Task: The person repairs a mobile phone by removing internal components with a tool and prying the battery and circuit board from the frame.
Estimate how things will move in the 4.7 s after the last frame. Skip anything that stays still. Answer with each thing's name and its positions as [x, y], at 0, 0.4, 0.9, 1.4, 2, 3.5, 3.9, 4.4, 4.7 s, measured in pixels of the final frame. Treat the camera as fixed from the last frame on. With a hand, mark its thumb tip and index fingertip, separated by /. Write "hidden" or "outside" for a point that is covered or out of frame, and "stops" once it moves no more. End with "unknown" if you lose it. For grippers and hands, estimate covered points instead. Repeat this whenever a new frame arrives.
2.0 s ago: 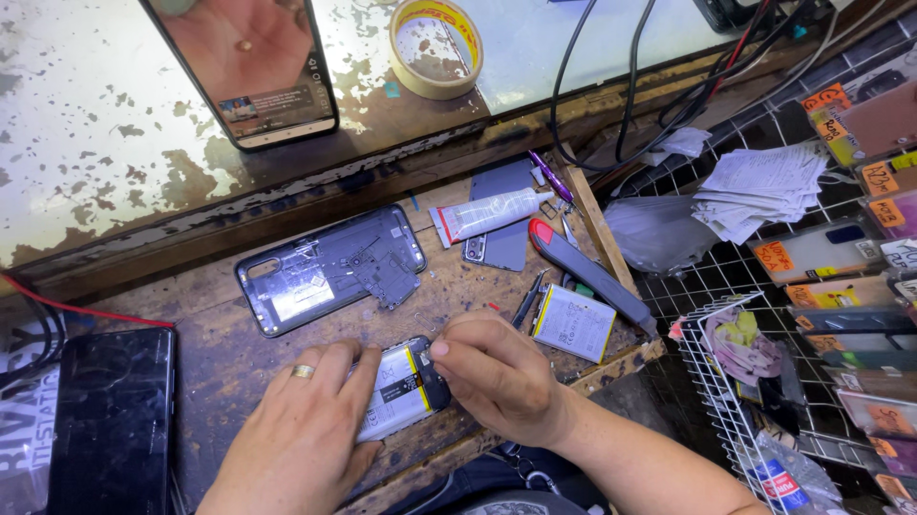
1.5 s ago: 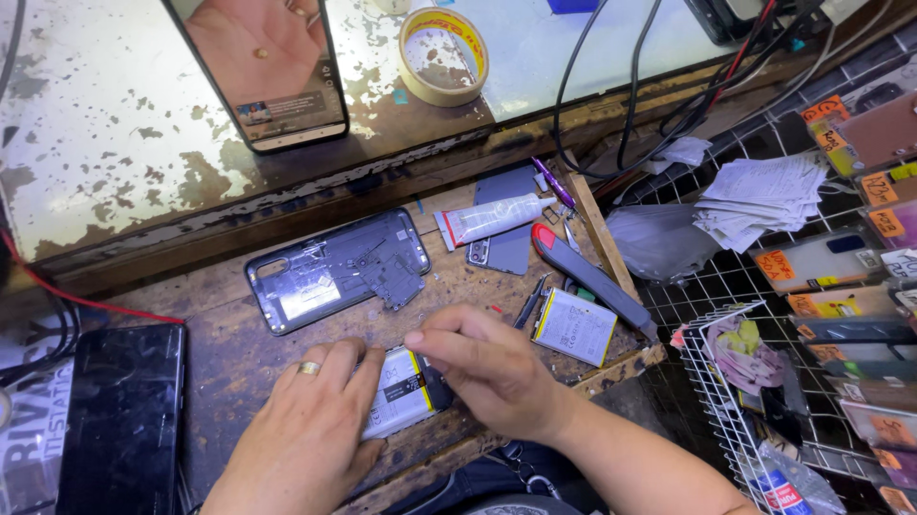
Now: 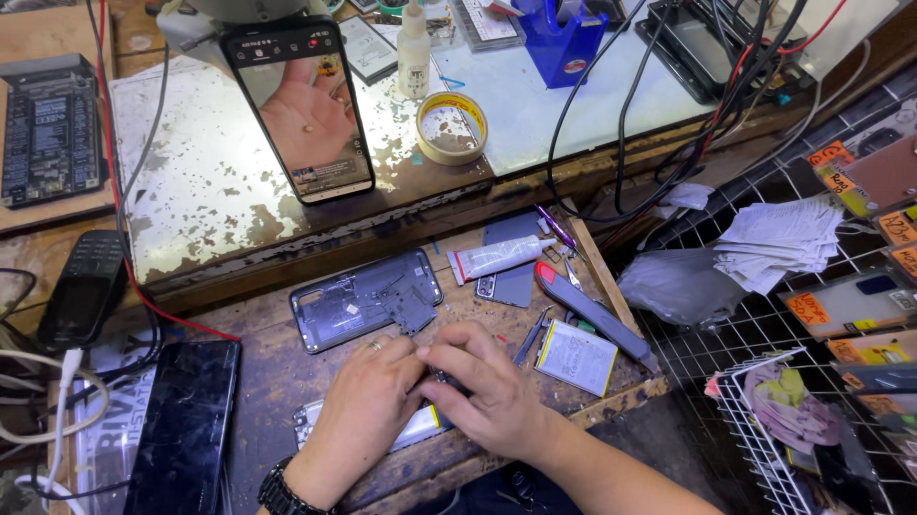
small precision screwdriver: [444, 378] [435, 364] [461, 348] [464, 343] hidden [435, 356] [430, 359] [438, 348] [439, 347]
left hand: [429, 380]/[421, 369] [432, 381]/[426, 365] [430, 379]/[416, 371] [391, 349]/[376, 350] [370, 336]/[362, 334] [425, 438]/[417, 363] [434, 414]/[424, 359] [431, 376]/[427, 356] [431, 374]/[429, 355]
right hand: [437, 378]/[424, 346] [445, 369]/[428, 337] [467, 361]/[469, 315] [464, 355]/[466, 309] [443, 369]/[427, 346] [437, 368]/[422, 336] [438, 366]/[423, 337] [439, 359]/[427, 329] [444, 359]/[429, 323]

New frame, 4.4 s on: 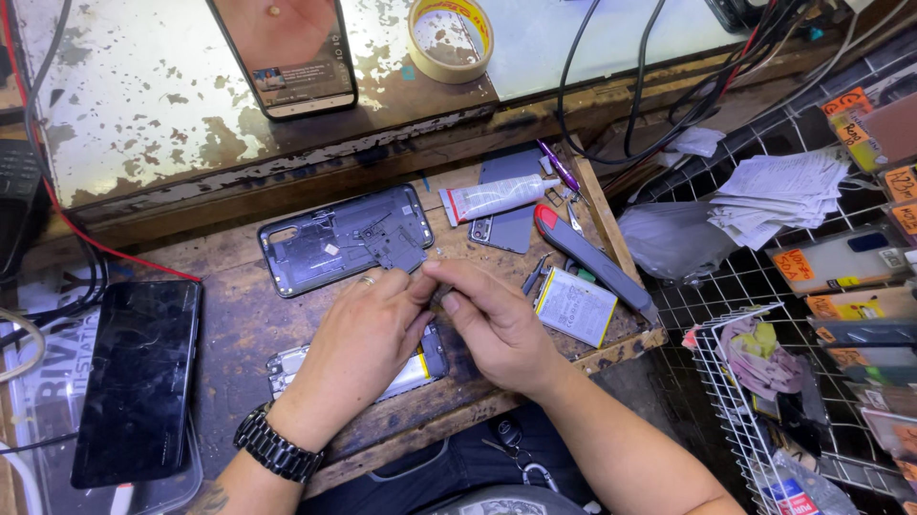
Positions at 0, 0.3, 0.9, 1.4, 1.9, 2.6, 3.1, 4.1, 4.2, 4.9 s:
small precision screwdriver: [440, 292] [441, 291] [470, 285] [462, 284] [471, 283] [497, 273] [496, 294] [450, 343] [448, 342] [440, 339]
left hand: [428, 322]/[423, 301] [428, 320]/[426, 300] [428, 320]/[418, 312] [422, 315]/[412, 310] [430, 319]/[421, 309] [431, 308]/[418, 304] [411, 297]/[399, 293] [417, 355]/[403, 307] [423, 382]/[419, 309] [415, 386]/[419, 321]
right hand: [440, 305]/[429, 270] [445, 305]/[431, 265] [471, 301]/[479, 251] [458, 300]/[462, 250] [466, 300]/[478, 249] [489, 290]/[515, 235] [488, 311]/[510, 258] [453, 346]/[447, 327] [460, 349]/[446, 335] [442, 346]/[428, 319]

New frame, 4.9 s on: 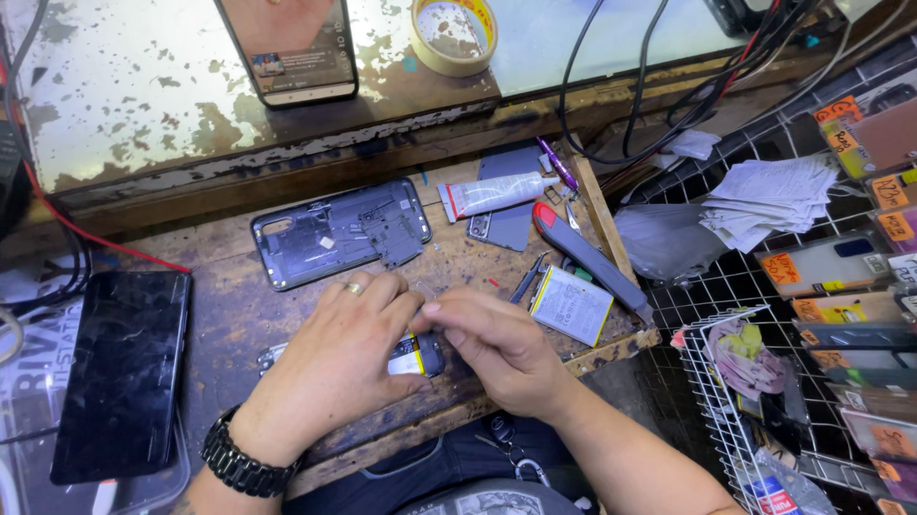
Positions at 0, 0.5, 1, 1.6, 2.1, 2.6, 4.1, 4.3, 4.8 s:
small precision screwdriver: [440, 329] [458, 325] [454, 338] [479, 333] [464, 336] [441, 342] [440, 335] [445, 332] [474, 330]
right hand: [441, 337]/[428, 309] [449, 336]/[446, 301] [449, 342]/[448, 303] [479, 346]/[493, 305] [464, 344]/[471, 311] [449, 352]/[426, 330] [448, 351]/[432, 320] [450, 347]/[440, 310] [475, 344]/[492, 299]

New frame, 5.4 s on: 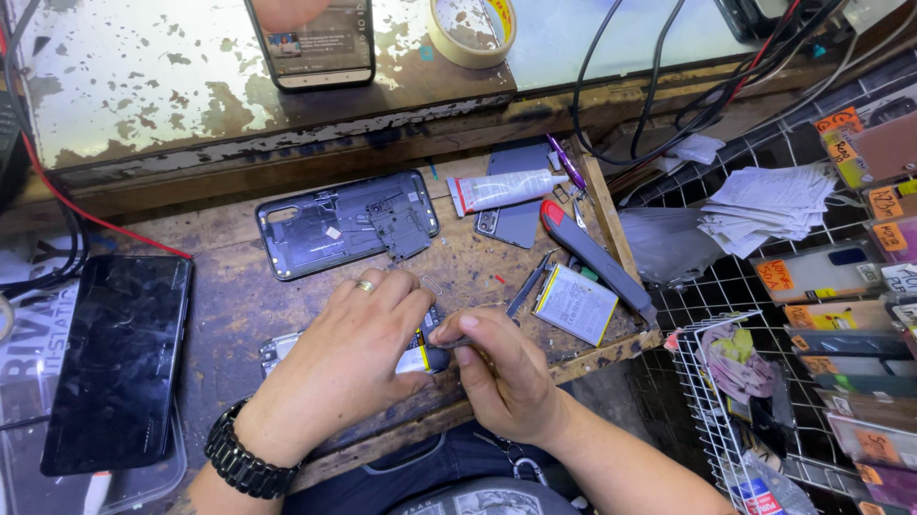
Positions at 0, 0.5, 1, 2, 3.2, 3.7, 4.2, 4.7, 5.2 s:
small precision screwdriver: [457, 342] [437, 346] [442, 345] [438, 341] [447, 343] [448, 340] [481, 342] [469, 359] [454, 370]
right hand: [458, 352]/[463, 320] [438, 355]/[427, 333] [448, 356]/[438, 332] [440, 349]/[438, 326] [449, 366]/[447, 326] [451, 349]/[447, 317] [474, 356]/[504, 318] [467, 369]/[489, 331] [456, 383]/[463, 365]

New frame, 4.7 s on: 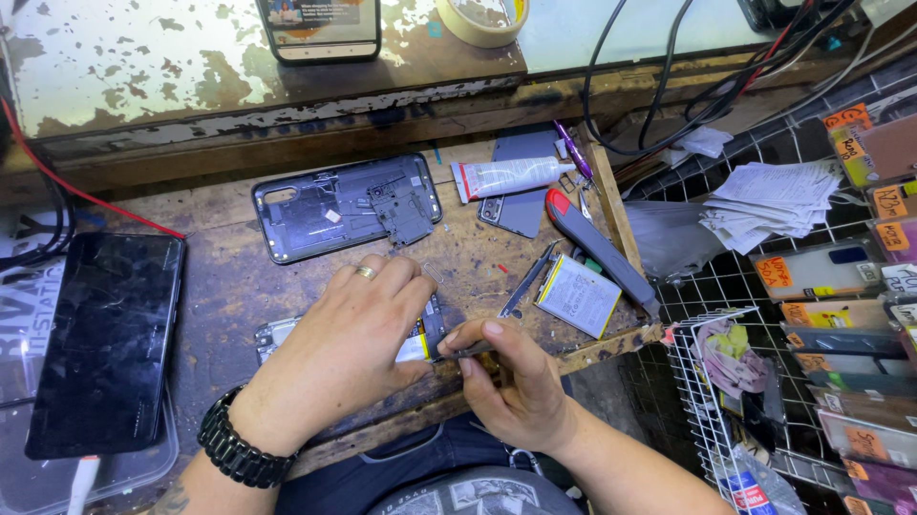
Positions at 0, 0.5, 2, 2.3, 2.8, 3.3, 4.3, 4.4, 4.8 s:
small precision screwdriver: [470, 351] [455, 362] [453, 362] [454, 358] [451, 360] [481, 356] [461, 355] stops
left hand: [415, 364]/[421, 305] [417, 363]/[426, 300] [417, 366]/[422, 305] [412, 367]/[425, 300] [420, 363]/[423, 303] [414, 364]/[422, 300] [416, 364]/[425, 297] [414, 364]/[420, 302] [419, 360]/[422, 286]
right hand: [467, 361]/[492, 322] [456, 375]/[465, 357] [458, 374]/[453, 346] [465, 367]/[460, 341] [455, 369]/[455, 346] [497, 360]/[504, 335] [458, 366]/[464, 342] [467, 377]/[464, 350] [470, 362]/[468, 339]

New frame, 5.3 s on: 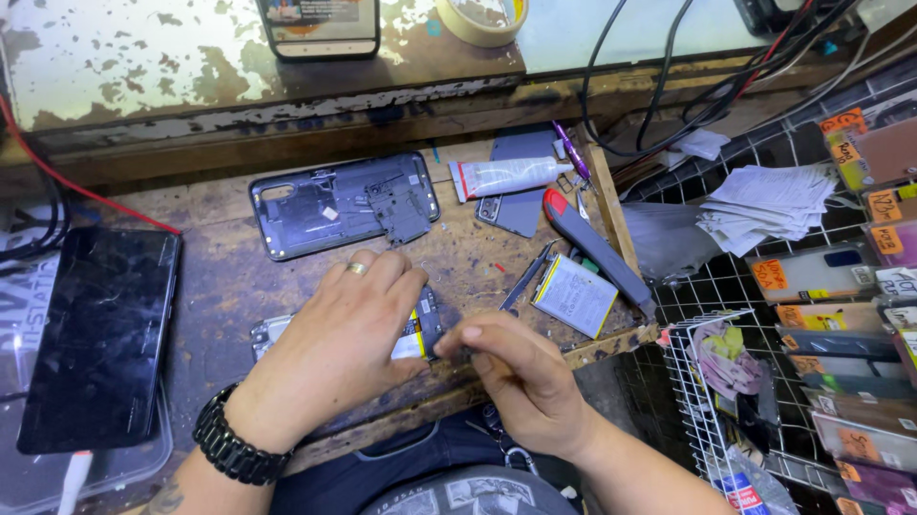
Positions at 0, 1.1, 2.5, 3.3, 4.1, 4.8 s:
small precision screwdriver: [461, 355] [456, 293] [424, 298] [427, 285] [418, 285] [490, 271]
left hand: [411, 361]/[414, 291] [402, 380]/[404, 297] [402, 373]/[398, 301] [400, 371]/[400, 296] [398, 373]/[401, 301] [406, 372]/[402, 304]
right hand: [470, 367]/[466, 339] [476, 306]/[454, 284] [426, 311]/[424, 295] [427, 307]/[420, 288] [426, 304]/[415, 283] [476, 283]/[465, 258]

